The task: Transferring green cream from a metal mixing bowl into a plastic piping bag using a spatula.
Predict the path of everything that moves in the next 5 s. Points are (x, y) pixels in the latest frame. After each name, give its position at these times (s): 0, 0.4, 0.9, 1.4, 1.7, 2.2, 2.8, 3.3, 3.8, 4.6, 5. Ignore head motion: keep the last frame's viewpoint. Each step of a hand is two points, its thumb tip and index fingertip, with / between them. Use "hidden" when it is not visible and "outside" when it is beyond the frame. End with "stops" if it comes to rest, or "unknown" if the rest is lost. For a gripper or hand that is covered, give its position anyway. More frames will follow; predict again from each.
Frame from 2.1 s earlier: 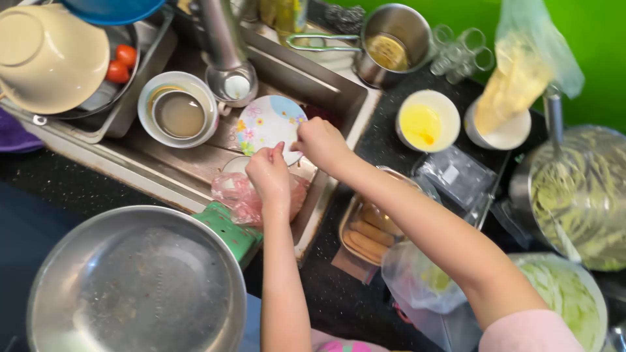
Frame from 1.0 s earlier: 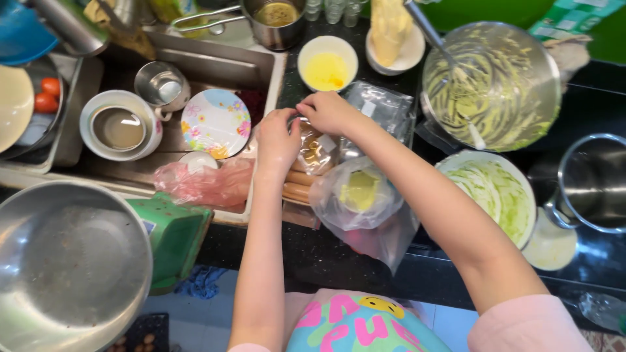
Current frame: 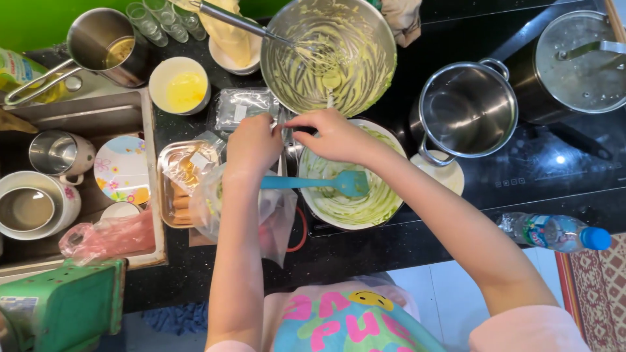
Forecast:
crumpled beige cloth: (401, 18) (406, 17) (408, 15) (248, 101) (210, 108) (201, 90) (210, 89) outside (470, 50) stops
teal silicone spatula: (315, 183) (315, 183) (315, 183) (315, 183) (315, 183) (315, 183) (315, 183) (315, 183) (315, 183) (346, 156) (445, 154)
left hand: (280, 127)/(271, 128) (273, 124)/(266, 116) (264, 114)/(257, 108) (205, 81)/(232, 65) (183, 88)/(208, 103) (184, 77)/(200, 87) (201, 88)/(201, 75) (217, 85)/(206, 87) (302, 129)/(294, 121) (285, 178)/(281, 167) (319, 204)/(307, 189)
right hand: (294, 138)/(285, 124) outside (405, 14)/outside (268, 112)/(255, 84) (218, 128)/(213, 112) (213, 112)/(213, 103) (220, 109)/(219, 90) outside (395, 132)/(391, 114) (360, 181)/(360, 164) (428, 151)/(425, 154)

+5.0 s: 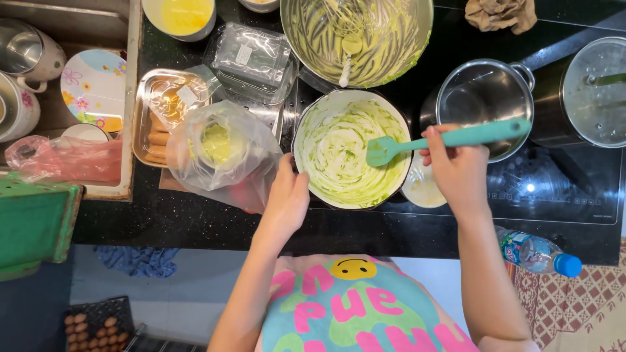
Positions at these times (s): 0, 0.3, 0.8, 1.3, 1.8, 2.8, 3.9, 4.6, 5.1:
teal silicone spatula: (445, 139) (428, 153) (415, 157) (443, 156) (455, 177) (446, 183) (440, 173) (447, 160) (421, 132)
left hand: (302, 171)/(294, 154) (294, 149)/(293, 130) (294, 144)/(305, 128) (294, 140)/(303, 122) (290, 140)/(299, 120) (298, 133)/(309, 117) stops
right hand: (427, 132)/(423, 135) (417, 145)/(414, 145) (410, 148)/(408, 148) (432, 145)/(427, 148) (446, 159)/(441, 166) (431, 154)/(431, 165) (426, 140)/(427, 155) (433, 130)/(433, 147) (404, 108)/(408, 123)

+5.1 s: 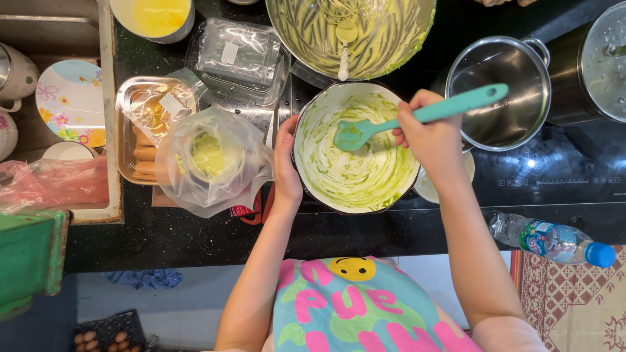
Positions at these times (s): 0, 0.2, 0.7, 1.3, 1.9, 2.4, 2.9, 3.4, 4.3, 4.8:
teal silicone spatula: (421, 115) (406, 115) (432, 135) (402, 147) (410, 136) (469, 142) (488, 132) (482, 150) (414, 132) (414, 127)
left hand: (287, 135)/(300, 117) (285, 135)/(297, 116) (282, 136)/(299, 117) (283, 134)/(300, 117) (280, 134)/(299, 118) (280, 137)/(288, 110) (284, 138)/(288, 106) (283, 137)/(289, 106) (282, 136)/(290, 110) (284, 138)/(290, 111)
right hand: (401, 104)/(406, 120) (384, 106)/(391, 121) (411, 125)/(412, 130) (388, 151)/(389, 143) (400, 138)/(400, 130) (455, 142)/(453, 140) (517, 126)/(499, 135) (481, 131)/(468, 139) (404, 124)/(410, 127) (403, 122)/(411, 122)

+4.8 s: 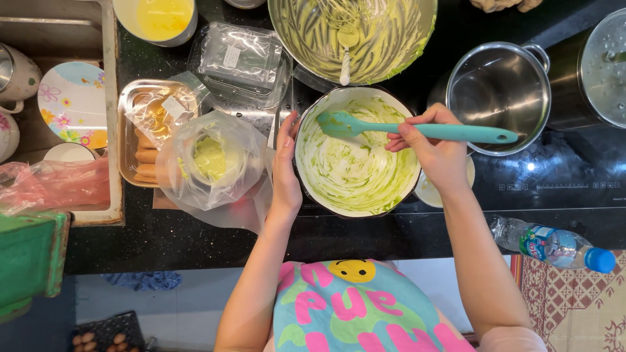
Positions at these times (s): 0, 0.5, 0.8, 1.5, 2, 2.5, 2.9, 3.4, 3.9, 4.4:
teal silicone spatula: (416, 129) (444, 161) (418, 168) (447, 180) (622, 81) outside outside outside outside outside
white bowl with green cream smears: (358, 152) (359, 149) (357, 147) (394, 161) (607, 7) outside outside outside outside outside
left hand: (287, 139)/(293, 113) (281, 139)/(298, 122) (282, 135)/(305, 123) (295, 156)/(313, 139) outside outside outside outside outside outside
right hand: (406, 125)/(413, 124) (437, 153)/(441, 157) (423, 161)/(433, 143) (456, 168)/(465, 145) outside outside outside outside outside outside

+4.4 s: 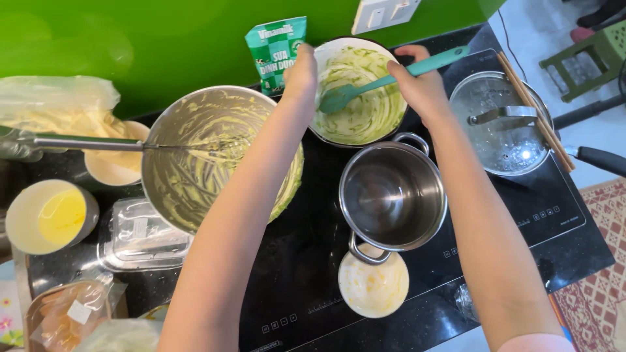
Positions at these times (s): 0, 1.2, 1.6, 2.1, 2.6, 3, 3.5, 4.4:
teal silicone spatula: (393, 77) (333, 229) (326, 247) (358, 295) (359, 299) (363, 301) (327, 351) outside
white bowl with green cream smears: (356, 92) (294, 203) stops
metal mixing bowl with green cream: (219, 160) (219, 160) (232, 187) (249, 260) (236, 275) stops
white-handled metal spoon: (235, 236) (235, 236) (235, 236) (235, 236) (264, 285) (243, 315) (224, 344) (227, 345)
left hand: (307, 45)/(302, 68) (217, 252)/(231, 251) (222, 258)/(229, 268) (257, 340)/outside (284, 315)/(266, 317) (243, 333)/(239, 349) outside outside
right hand: (390, 64)/(396, 55) (329, 223)/(324, 215) (325, 241)/(320, 232) (354, 290)/(348, 279) (357, 296)/(350, 281) (366, 302)/(357, 281) (326, 351)/(316, 337) outside

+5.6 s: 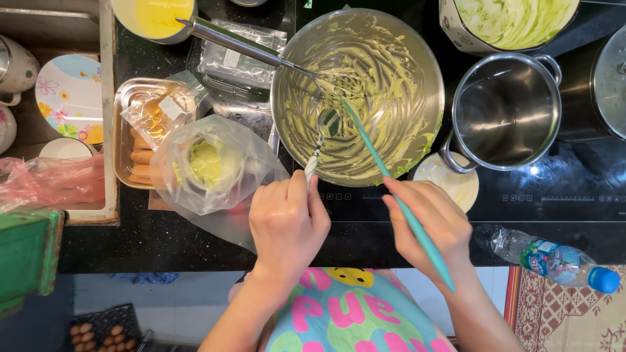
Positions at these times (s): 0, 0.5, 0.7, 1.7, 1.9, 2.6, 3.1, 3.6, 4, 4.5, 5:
teal silicone spatula: (393, 191) (437, 192) (438, 191) (430, 217) (409, 219) (385, 220) (386, 211) (415, 192) (407, 215) (399, 200) (428, 197)
white-handled metal spoon: (316, 154) (304, 154) (304, 155) (302, 155) (300, 152) (295, 147) (302, 149) (290, 149) (290, 151) (295, 159) (288, 153)
left hand: (314, 179)/(306, 184) (299, 177)/(291, 177) (298, 177)/(291, 179) (276, 166)/(285, 199) (270, 165)/(282, 196) (264, 166)/(279, 196) (273, 170)/(285, 201) (250, 170)/(265, 200) (252, 171)/(268, 202) (269, 181)/(273, 206) (250, 177)/(266, 207)
right hand: (391, 195)/(391, 179) (443, 186)/(438, 179) (444, 182)/(435, 176) (429, 223)/(437, 207) (412, 230)/(420, 216) (386, 229)/(391, 218) (385, 221)/(391, 208) (413, 203)/(420, 190) (412, 230)/(414, 218) (402, 215)/(404, 202) (435, 220)/(435, 208)

